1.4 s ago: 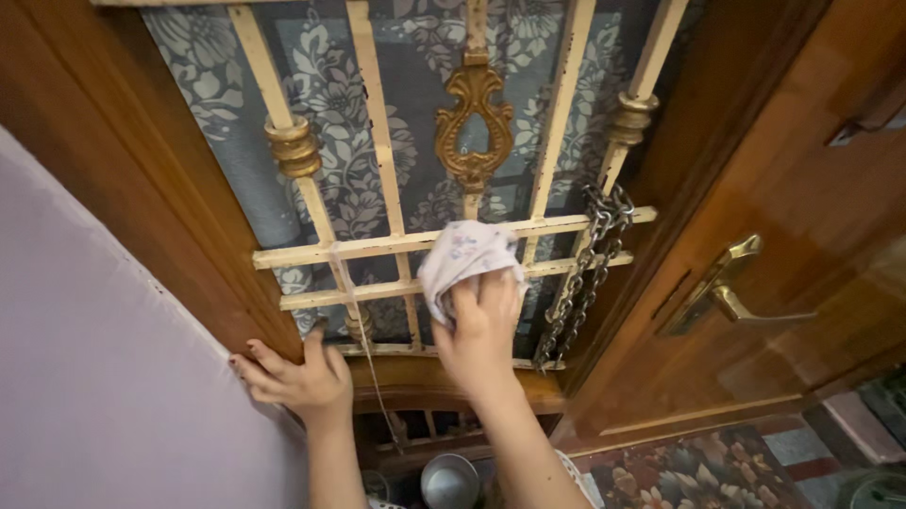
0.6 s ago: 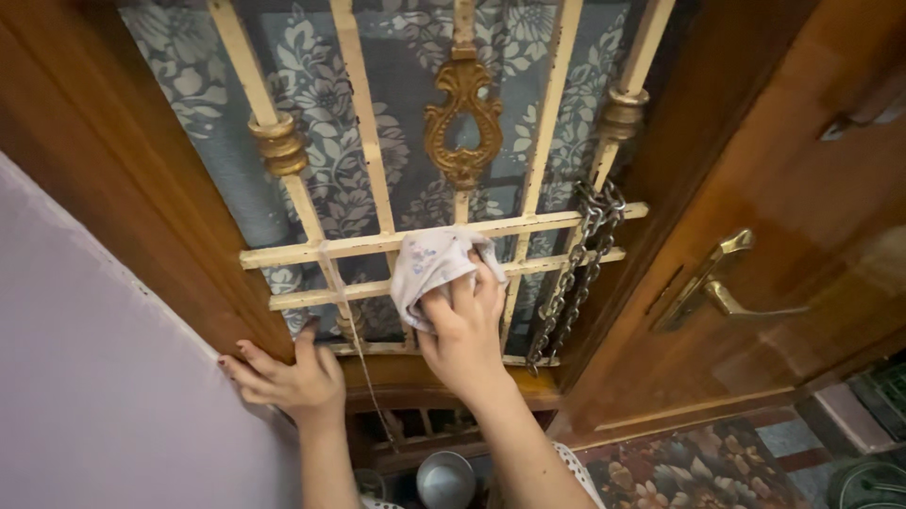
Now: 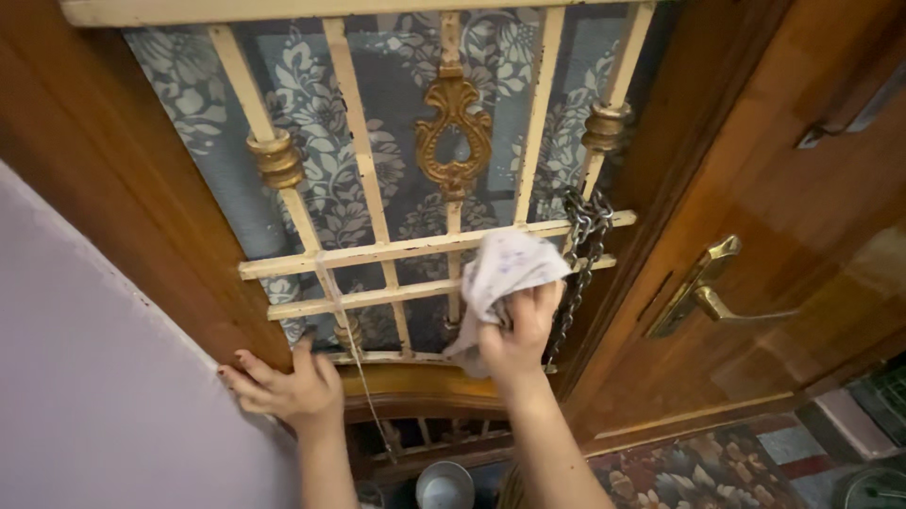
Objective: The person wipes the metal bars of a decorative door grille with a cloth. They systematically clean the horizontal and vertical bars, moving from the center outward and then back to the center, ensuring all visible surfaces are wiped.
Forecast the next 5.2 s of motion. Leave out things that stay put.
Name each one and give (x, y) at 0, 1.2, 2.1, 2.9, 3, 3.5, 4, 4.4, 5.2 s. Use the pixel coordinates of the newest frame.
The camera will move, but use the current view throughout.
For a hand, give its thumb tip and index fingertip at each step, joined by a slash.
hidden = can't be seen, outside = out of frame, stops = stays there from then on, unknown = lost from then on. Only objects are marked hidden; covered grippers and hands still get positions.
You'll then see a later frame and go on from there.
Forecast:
white floral cloth: (505, 279) (446, 285) (462, 261) (409, 228) (412, 235) (530, 209) (469, 224) (366, 249) (597, 253)
right hand: (487, 299)/(497, 265) (434, 325)/(432, 288) (433, 304)/(444, 259) (372, 275)/(387, 228) (378, 275)/(383, 240) (486, 260)/(512, 216) (423, 288)/(436, 254) (338, 334)/(338, 300) (583, 247)/(651, 239)

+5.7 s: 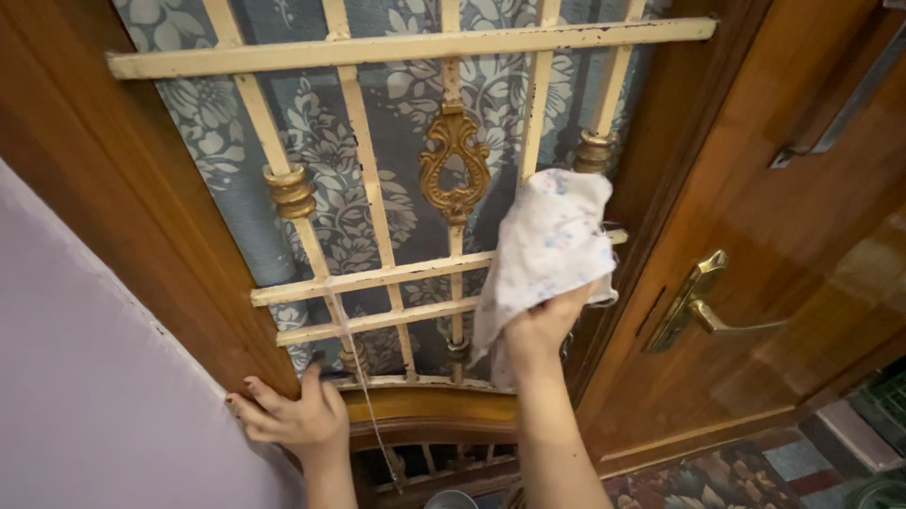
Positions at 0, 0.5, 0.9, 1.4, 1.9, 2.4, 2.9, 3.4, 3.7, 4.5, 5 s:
white floral cloth: (548, 250) (513, 253) (349, 301) (333, 332) (596, 277) (549, 277) (435, 292) (340, 328) (363, 328) (511, 307) (482, 313)
left hand: (316, 376)/(315, 366) (316, 378)/(315, 366) (322, 376)/(308, 368) (327, 376)/(307, 365) (316, 379)/(316, 370) (312, 379)/(313, 368) (316, 378)/(315, 368) (321, 374)/(289, 361) (311, 381)/(294, 357) (312, 381)/(297, 353) (315, 380)/(289, 351)
right hand: (503, 268)/(574, 234) (473, 280)/(522, 243) (336, 379)/(334, 332) (337, 370)/(330, 344) (573, 268)/(610, 260) (517, 270)/(575, 243) (370, 353)/(392, 296) (332, 368)/(326, 341) (338, 365)/(340, 326) (463, 329)/(511, 288) (442, 325)/(482, 287)

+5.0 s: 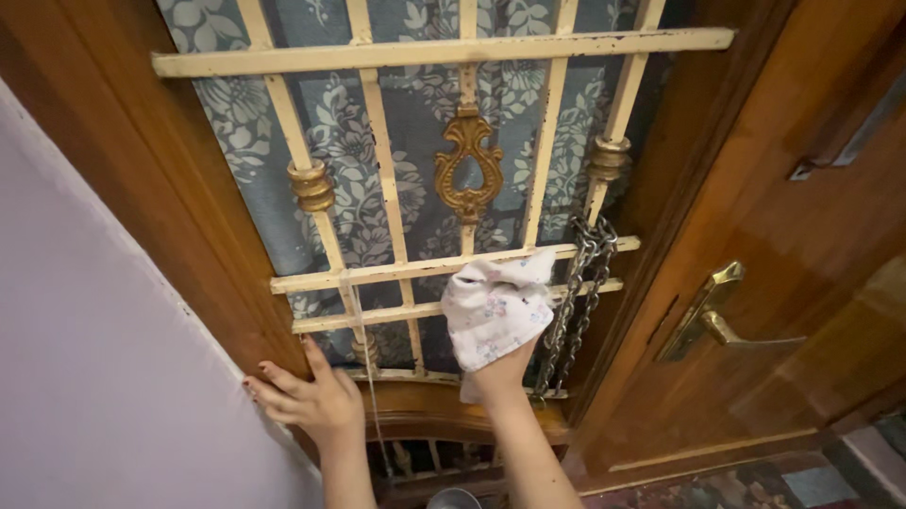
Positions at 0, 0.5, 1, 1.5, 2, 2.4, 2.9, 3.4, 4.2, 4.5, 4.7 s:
white floral cloth: (495, 308) (487, 320) (480, 319) (396, 333) (474, 328) (495, 319) (486, 317) (490, 318) (474, 317) stops
right hand: (456, 318)/(497, 283) (445, 316)/(465, 290) (446, 329)/(477, 294) (378, 366)/(379, 338) (444, 333)/(467, 309) (457, 330)/(494, 297) (443, 325)/(477, 290) (454, 346)/(480, 303) (431, 354)/(455, 311) (421, 348)/(444, 306) (423, 350)/(439, 310)

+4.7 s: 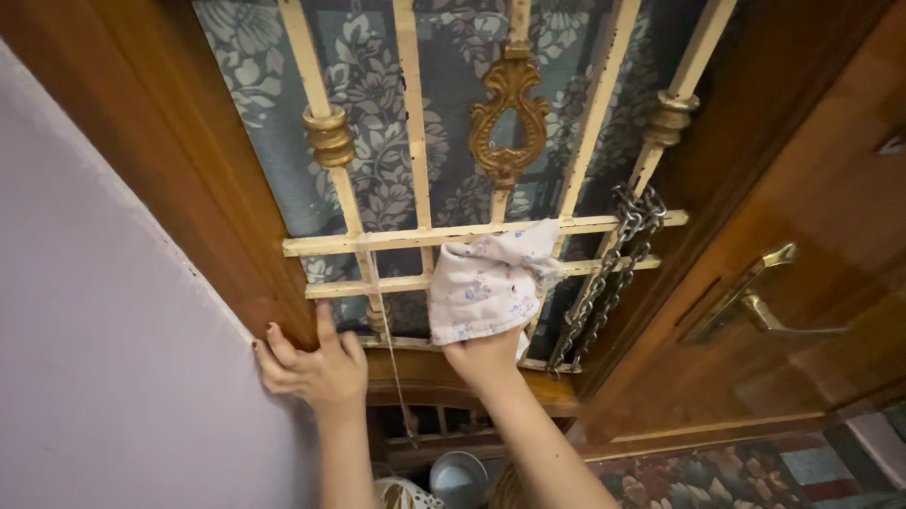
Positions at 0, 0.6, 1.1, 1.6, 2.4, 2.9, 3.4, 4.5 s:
white floral cloth: (490, 286) (490, 285) (490, 286) (381, 324) (664, 278) (657, 274) (602, 260) (427, 282)
left hand: (338, 329)/(322, 305) (343, 328)/(315, 300) (339, 329)/(310, 298) (344, 327)/(299, 311) (331, 331)/(304, 304) stops
right hand: (438, 320)/(457, 279) (440, 319)/(468, 274) (451, 310)/(475, 270) (361, 356)/(367, 315) (627, 285)/(686, 260) (611, 274)/(676, 251) (551, 288)/(596, 264) (386, 363)/(394, 314)

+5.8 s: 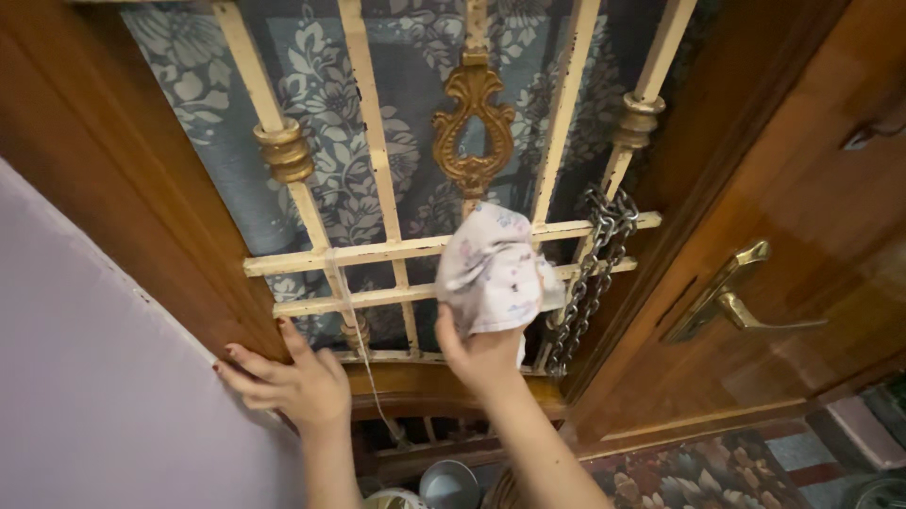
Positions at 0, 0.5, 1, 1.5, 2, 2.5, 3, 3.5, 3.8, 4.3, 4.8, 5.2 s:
white floral cloth: (494, 271) (467, 278) (445, 299) (422, 345) (477, 332) (471, 330) (544, 327) (496, 329) (488, 339) (485, 432) (508, 316) (507, 286)
right hand: (445, 312)/(484, 272) (441, 308)/(442, 285) (429, 332)/(424, 317) (422, 371)/(397, 359) (474, 342)/(468, 327) (459, 327)/(451, 323) (520, 328)/(524, 328) (487, 344)/(479, 317) (492, 366)/(487, 342) (497, 426)/(495, 405) (537, 300)/(552, 283) (459, 300)/(467, 281)

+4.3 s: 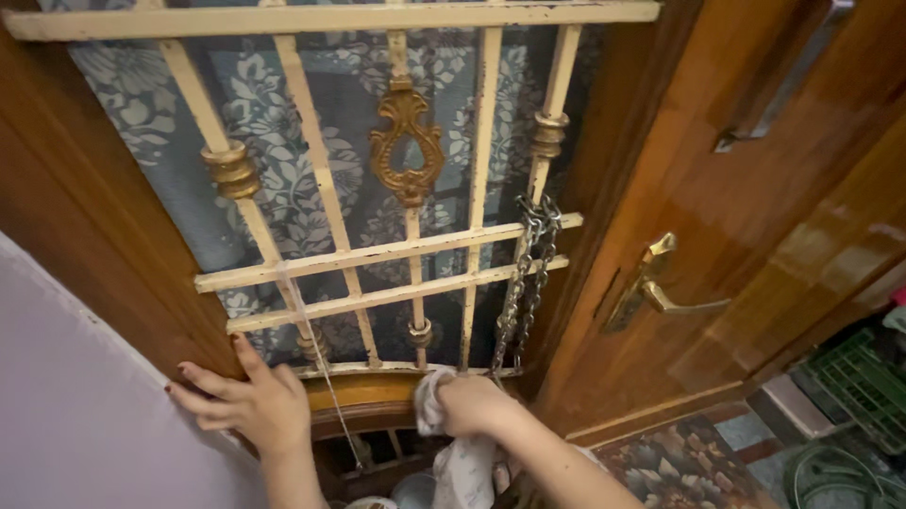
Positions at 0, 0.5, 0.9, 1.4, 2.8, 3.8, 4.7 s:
white floral cloth: (444, 431) (451, 315) (448, 286) (381, 308) (569, 276) (471, 277) (322, 330)
right hand: (455, 424)/(453, 405) (476, 297)/(488, 281) (404, 304)/(411, 286) (338, 345)/(346, 293) (555, 281)/(572, 269) (441, 309)/(461, 282) (310, 368)/(290, 354)

